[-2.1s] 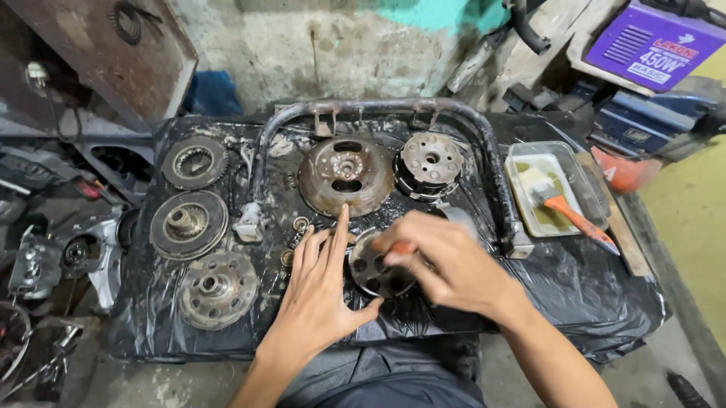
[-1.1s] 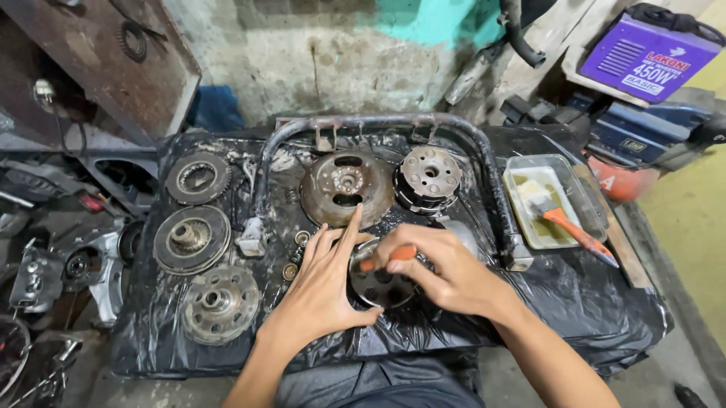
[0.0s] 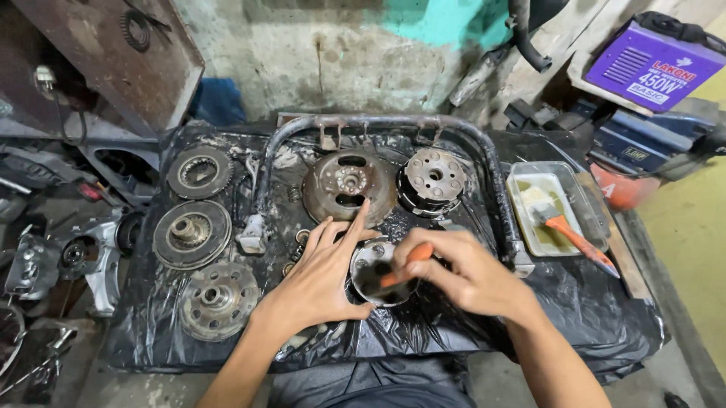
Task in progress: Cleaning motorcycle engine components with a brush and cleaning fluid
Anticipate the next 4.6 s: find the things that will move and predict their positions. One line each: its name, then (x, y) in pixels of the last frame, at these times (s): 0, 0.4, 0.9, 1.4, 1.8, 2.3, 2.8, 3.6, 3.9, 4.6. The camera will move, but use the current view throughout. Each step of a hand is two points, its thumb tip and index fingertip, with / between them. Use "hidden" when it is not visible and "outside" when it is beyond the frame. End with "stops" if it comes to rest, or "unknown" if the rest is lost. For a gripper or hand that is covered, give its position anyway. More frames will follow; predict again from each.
orange-handled paintbrush with dirty bristles: (402, 271) (412, 251) (387, 237) (393, 238) (404, 251) (400, 245) (400, 230) (396, 265) (402, 253) (403, 269)
left hand: (374, 310)/(365, 201) (373, 311)/(367, 201) (376, 182)/(384, 170) (378, 192)/(372, 189) (379, 199)/(375, 192) (392, 203)/(392, 189) (391, 195)/(394, 177) (385, 195)/(390, 178) stops
right hand: (404, 264)/(399, 273) (413, 238)/(409, 252) (383, 230)/(377, 234) (396, 231)/(389, 237) (401, 235)/(394, 244) (408, 221)/(400, 235) (402, 220)/(394, 223) (396, 266)/(397, 275) (402, 258)/(407, 269) (418, 282)/(423, 286)

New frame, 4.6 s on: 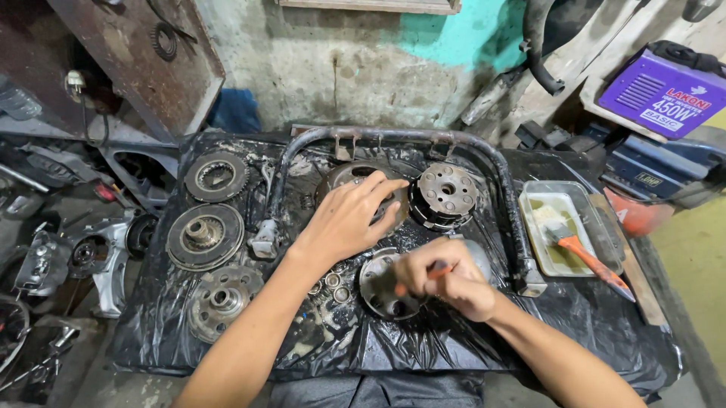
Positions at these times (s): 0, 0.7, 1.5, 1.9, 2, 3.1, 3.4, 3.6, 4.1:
orange-handled paintbrush with dirty bristles: (414, 282) (423, 261) (412, 261) (410, 259) (420, 289) (416, 286) (412, 265) (428, 286) (409, 249)
right hand: (429, 296)/(434, 300) (449, 259)/(447, 268) (435, 270)/(430, 274) (432, 273)/(432, 279) (439, 297)/(443, 299) (434, 295)/(435, 299) (433, 276)/(430, 280) (452, 295)/(451, 295) (423, 249)/(422, 262)

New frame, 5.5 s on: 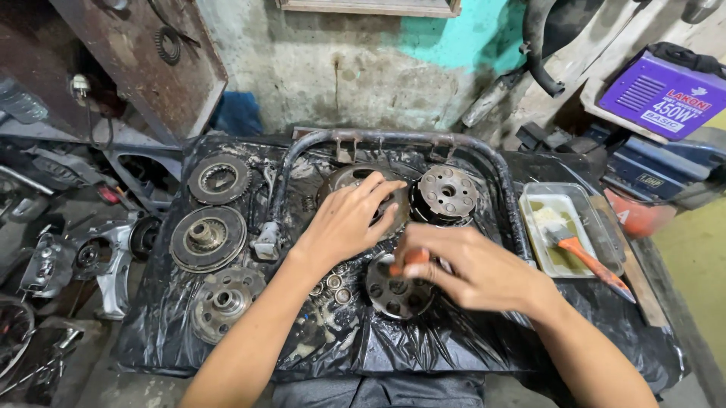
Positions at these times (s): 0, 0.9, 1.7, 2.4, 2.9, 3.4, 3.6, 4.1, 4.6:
orange-handled paintbrush with dirty bristles: (404, 264) (408, 274) (408, 257) (416, 279) (411, 257) (415, 267) (410, 278) (408, 252) (424, 269)
right hand: (399, 271)/(401, 274) (410, 269)/(405, 278) (411, 258)/(401, 263) (413, 272)/(408, 284) (412, 253)/(405, 262) (415, 261)/(408, 270) (410, 270)/(404, 280) (411, 255)/(407, 261) (416, 264)/(406, 263)

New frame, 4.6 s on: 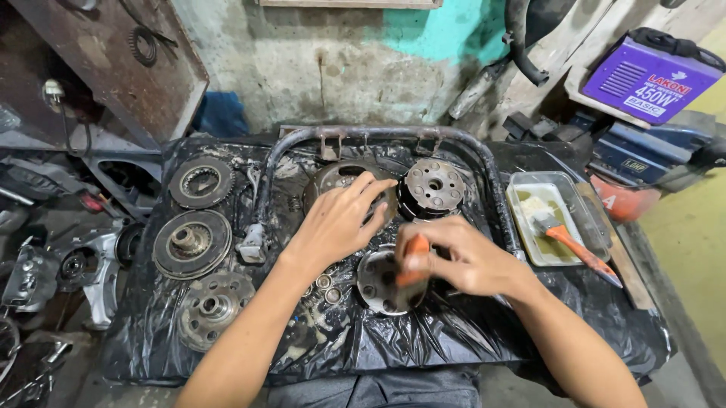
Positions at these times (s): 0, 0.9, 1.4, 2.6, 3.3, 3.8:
orange-handled paintbrush with dirty bristles: (412, 266) (391, 252) (403, 258) (416, 277) (398, 253) (399, 284)
right hand: (403, 261)/(393, 261) (390, 251)/(387, 255) (398, 258)/(398, 261) (406, 267)/(404, 279) (393, 259)/(399, 265) (391, 273)/(393, 286)

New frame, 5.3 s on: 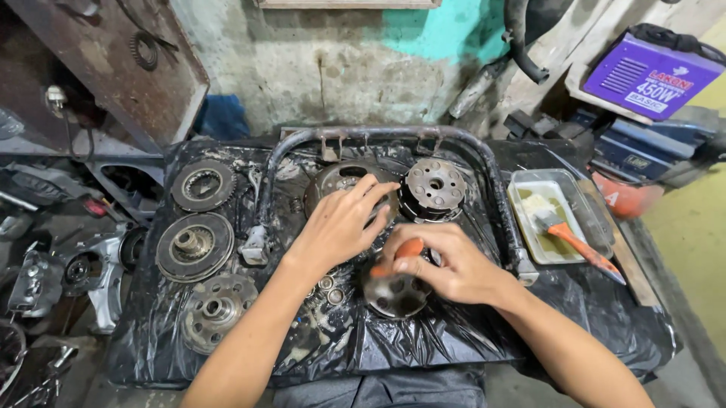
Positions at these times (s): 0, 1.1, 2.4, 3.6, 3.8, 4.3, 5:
orange-handled paintbrush with dirty bristles: (391, 263) (402, 276) (393, 255) (402, 282) (381, 269) (402, 285) (389, 283)
right hand: (392, 260)/(389, 267) (394, 268)/(394, 281) (391, 258)/(389, 264) (395, 278)/(396, 289) (380, 272)/(377, 280) (396, 278)/(398, 292) (392, 279)/(392, 290)

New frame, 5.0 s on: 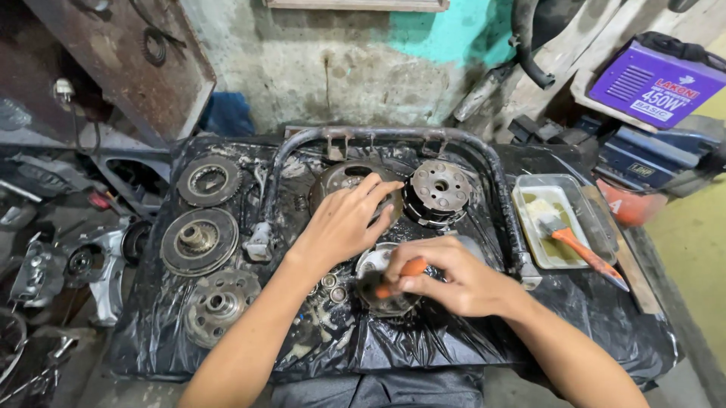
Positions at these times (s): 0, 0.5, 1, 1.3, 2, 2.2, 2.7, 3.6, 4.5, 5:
orange-handled paintbrush with dirty bristles: (395, 282) (407, 253) (393, 256) (398, 249) (410, 259) (388, 269) (406, 258) (517, 320) (487, 317) (525, 152)
small metal roller weight: (337, 294) (337, 294) (337, 294) (337, 294) (337, 294) (337, 294) (337, 294) (338, 297) (398, 301) (412, 148)
left hand: (390, 210)/(399, 188) (391, 209)/(399, 190) (390, 209)/(398, 189) (390, 210)/(398, 189) (388, 208)/(398, 188) (390, 209)/(398, 187) (389, 208)/(397, 188) (336, 313)/(340, 278) (398, 310)/(402, 279) (401, 154)/(407, 130)
right hand: (397, 278)/(396, 289) (402, 253)/(404, 254) (392, 258)/(389, 263) (394, 255)/(393, 260) (406, 256)/(405, 261) (393, 266)/(389, 274) (406, 253)/(402, 261) (579, 320)/(550, 320) (548, 337)/(520, 328) (572, 149)/(539, 152)

